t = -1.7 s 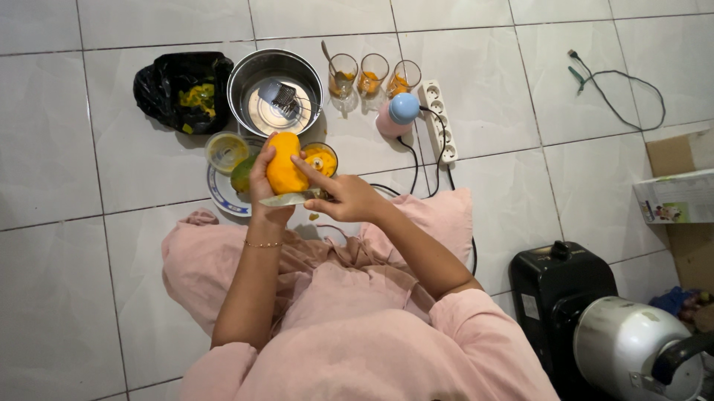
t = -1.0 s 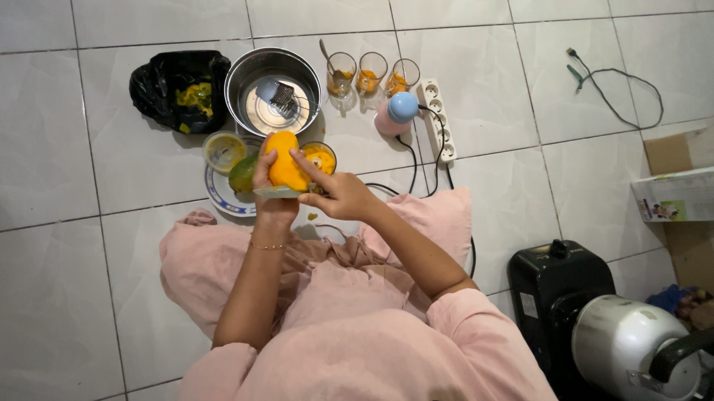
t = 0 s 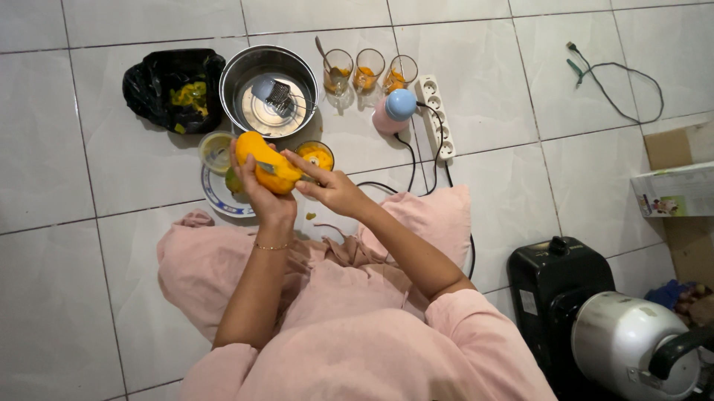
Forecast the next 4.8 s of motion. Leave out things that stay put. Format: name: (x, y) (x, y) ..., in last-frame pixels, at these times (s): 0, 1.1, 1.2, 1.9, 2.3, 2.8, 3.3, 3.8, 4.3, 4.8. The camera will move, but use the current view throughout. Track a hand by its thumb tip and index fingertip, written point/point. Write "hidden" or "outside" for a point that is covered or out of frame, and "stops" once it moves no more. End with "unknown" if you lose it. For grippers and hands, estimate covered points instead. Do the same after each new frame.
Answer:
kitchen knife: (292, 176) (328, 145) (330, 145) (327, 159) (324, 162) (321, 154) (297, 186) (292, 185) (292, 184) (297, 178)
left hand: (250, 159)/(235, 141) (227, 159)/(227, 142) (227, 158)/(230, 143) (235, 162)/(250, 143) (233, 158)/(247, 139) (239, 155)/(251, 134) (258, 154)/(261, 130) stops
right hand: (298, 189)/(288, 153) (338, 157)/(323, 139) (343, 158)/(324, 141) (335, 168)/(326, 148) (324, 166)/(324, 147) (319, 152)/(313, 131) (303, 196)/(294, 148) (299, 195)/(292, 147) (301, 194)/(296, 144) (306, 189)/(302, 141)

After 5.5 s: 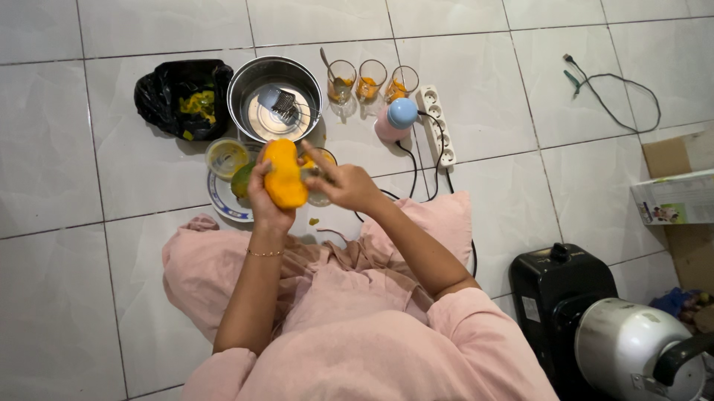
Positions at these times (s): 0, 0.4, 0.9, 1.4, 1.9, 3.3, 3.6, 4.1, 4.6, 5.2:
peeled mango: (284, 174) (278, 176) (270, 178) (267, 177) (278, 175) (283, 173) (285, 174) (285, 175) (288, 176) (276, 176)
kitchen knife: (305, 173) (319, 160) (338, 157) (336, 153) (304, 192) (297, 189) (297, 189) (301, 189) (304, 183) (318, 164)
left hand: (268, 162)/(274, 140) (258, 164)/(266, 145) (249, 165)/(260, 146) (246, 164)/(255, 145) (256, 164)/(268, 142) (264, 163)/(271, 140) (267, 163)/(275, 140) (263, 164)/(274, 142) (267, 163)/(279, 143) (253, 161)/(272, 146)
right hand: (309, 184)/(306, 141) (324, 170)/(318, 140) (345, 165)/(323, 148) (347, 162)/(323, 151) (309, 201)/(298, 157) (306, 199)/(300, 152) (306, 198)/(301, 148) (309, 197)/(307, 146) (312, 192)/(310, 143) (323, 174)/(317, 143)

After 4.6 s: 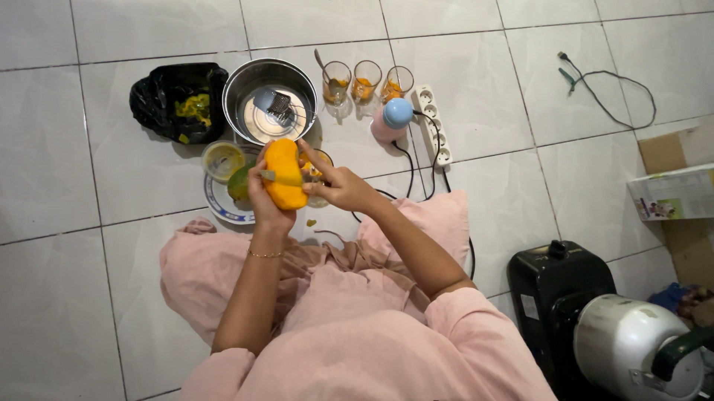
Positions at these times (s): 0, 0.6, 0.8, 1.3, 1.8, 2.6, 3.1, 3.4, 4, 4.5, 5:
peeled mango: (284, 175) (273, 175) (266, 177) (267, 179) (269, 178) (287, 182) (289, 181) (292, 183) (292, 183) (297, 186) (300, 192)
kitchen knife: (300, 182) (314, 162) (323, 163) (331, 156) (330, 157) (304, 191) (300, 189) (303, 187) (307, 185) (316, 173) (320, 167)
left hand: (262, 162)/(274, 142) (249, 160)/(268, 145) (239, 164)/(262, 150) (241, 167)/(259, 149) (243, 166)/(262, 150) (269, 169)/(280, 144) (270, 169)/(282, 144) (273, 169)/(286, 146) (274, 169)/(287, 146) (276, 169)/(292, 150) (284, 171)/(305, 161)
right hand: (308, 191)/(305, 141) (320, 172)/(313, 141) (325, 172)/(316, 148) (342, 165)/(315, 151) (342, 166)/(315, 157) (308, 199)/(306, 146) (306, 197)/(308, 144) (310, 194)/(312, 140) (317, 190)/(318, 136) (318, 185)/(320, 133) (320, 175)/(305, 150)

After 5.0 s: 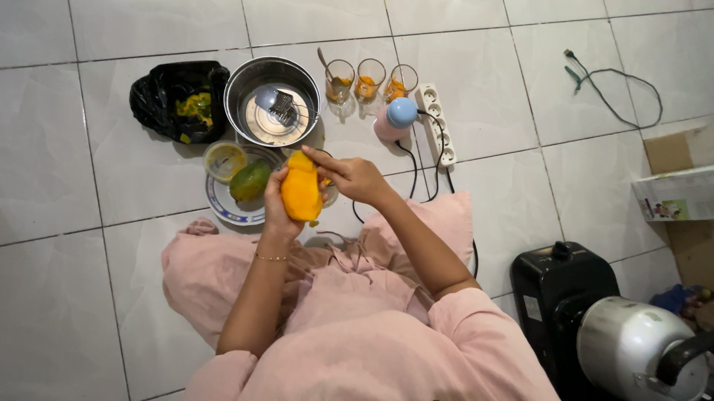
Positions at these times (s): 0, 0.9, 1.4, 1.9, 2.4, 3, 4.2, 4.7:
peeled mango: (301, 189) (276, 179) (278, 179) (280, 180) (279, 182) (276, 179) (276, 178) (312, 189)
kitchen knife: (321, 165) (337, 158) (342, 159) (338, 159) (342, 153) (331, 166) (337, 162) (329, 187)
left hand: (285, 168)/(307, 159) (254, 165)/(268, 146) (256, 164)/(272, 145) (259, 165)/(274, 145) (257, 167)/(273, 146) (253, 165)/(269, 144) (253, 166)/(269, 144) (294, 185)/(303, 156)
right hand: (321, 173)/(307, 147) (349, 171)/(325, 158) (354, 172)/(328, 154) (352, 172)/(328, 153) (340, 162)/(343, 136) (342, 173)/(332, 147) (335, 163)/(334, 133) (333, 199)/(333, 157)

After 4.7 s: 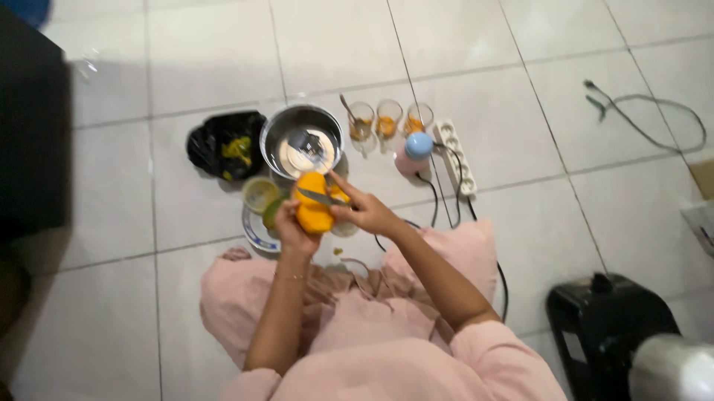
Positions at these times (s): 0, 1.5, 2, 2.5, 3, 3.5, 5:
peeled mango: (314, 203) (305, 193) (307, 192) (310, 192) (308, 194) (312, 198) (295, 195)
kitchen knife: (330, 200) (341, 181) (326, 186) (327, 182) (325, 182) (327, 182) (344, 177)
left hand: (296, 200)/(305, 173) (288, 181)/(310, 170) (290, 180)/(308, 168) (294, 181)/(312, 173) (292, 184)/(311, 172) (298, 186)/(315, 177) (277, 185)/(299, 174)
right hand: (334, 211)/(333, 172) (343, 181)/(345, 141) (329, 196)/(331, 151) (328, 192)/(335, 147) (330, 192)/(334, 149) (332, 190)/(325, 158) (355, 189)/(334, 177)

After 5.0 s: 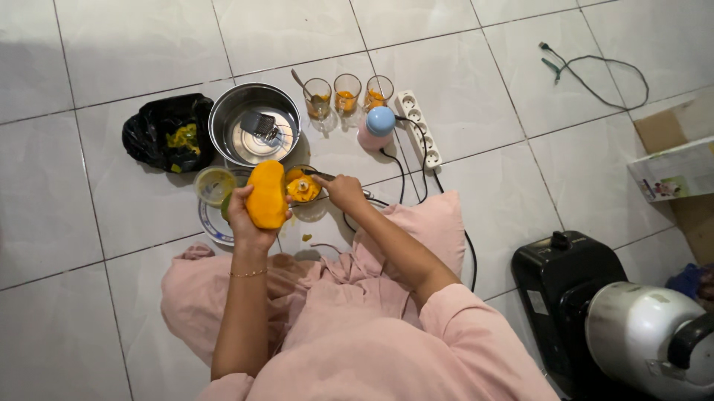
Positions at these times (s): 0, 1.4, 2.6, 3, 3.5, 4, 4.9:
peeled mango: (267, 195) (284, 199) (276, 186) stops
kitchen knife: (322, 175) (304, 181) (301, 209) (297, 219) (297, 218) (295, 216) (292, 214)
left hand: (247, 186)/(270, 174) (266, 188)/(288, 180) (256, 176)/(283, 162) (260, 178)/(281, 167) (255, 176)/(278, 168) (256, 177)/(279, 167) (258, 182)/(274, 170)
right hand: (334, 187)/(313, 176) (305, 192)/(303, 151) (302, 217)/(300, 162) (301, 228)/(295, 175) (302, 228)/(296, 178) (297, 227)/(295, 173) (296, 220)/(294, 172)

